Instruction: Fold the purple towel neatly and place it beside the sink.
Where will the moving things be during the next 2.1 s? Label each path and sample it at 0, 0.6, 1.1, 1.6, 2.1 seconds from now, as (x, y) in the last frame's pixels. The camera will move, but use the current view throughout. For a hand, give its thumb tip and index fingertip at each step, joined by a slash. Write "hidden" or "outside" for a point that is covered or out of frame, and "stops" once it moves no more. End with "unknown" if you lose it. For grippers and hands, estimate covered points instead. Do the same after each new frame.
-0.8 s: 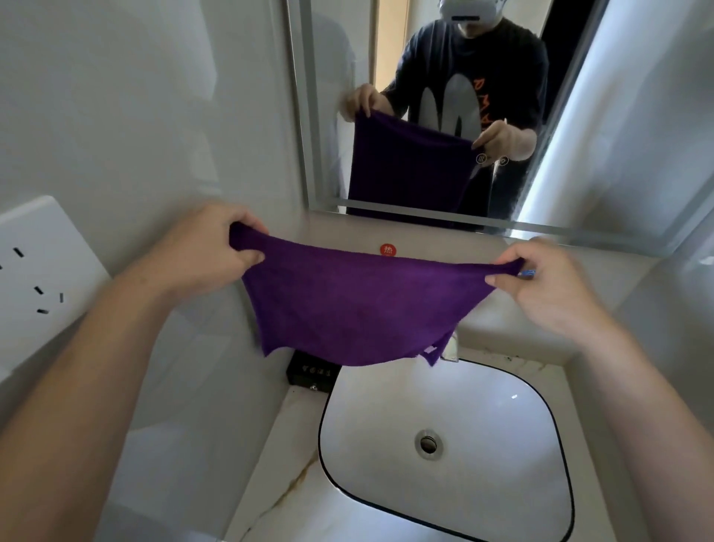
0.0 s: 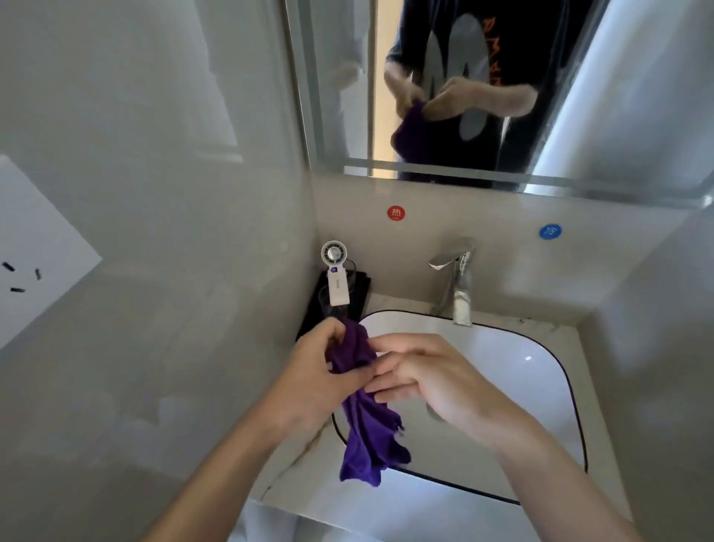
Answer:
purple towel: (366, 408) (317, 365) (293, 364) (274, 397) (298, 400)
left hand: (375, 377)/(356, 356) (269, 323)/(286, 307) (238, 321)/(258, 311) (234, 311)/(250, 302) (271, 378)/(276, 368)
right hand: (392, 373)/(359, 353) (375, 346)/(360, 323) (349, 334)/(348, 330) (321, 335)/(319, 331) (315, 397)/(313, 387)

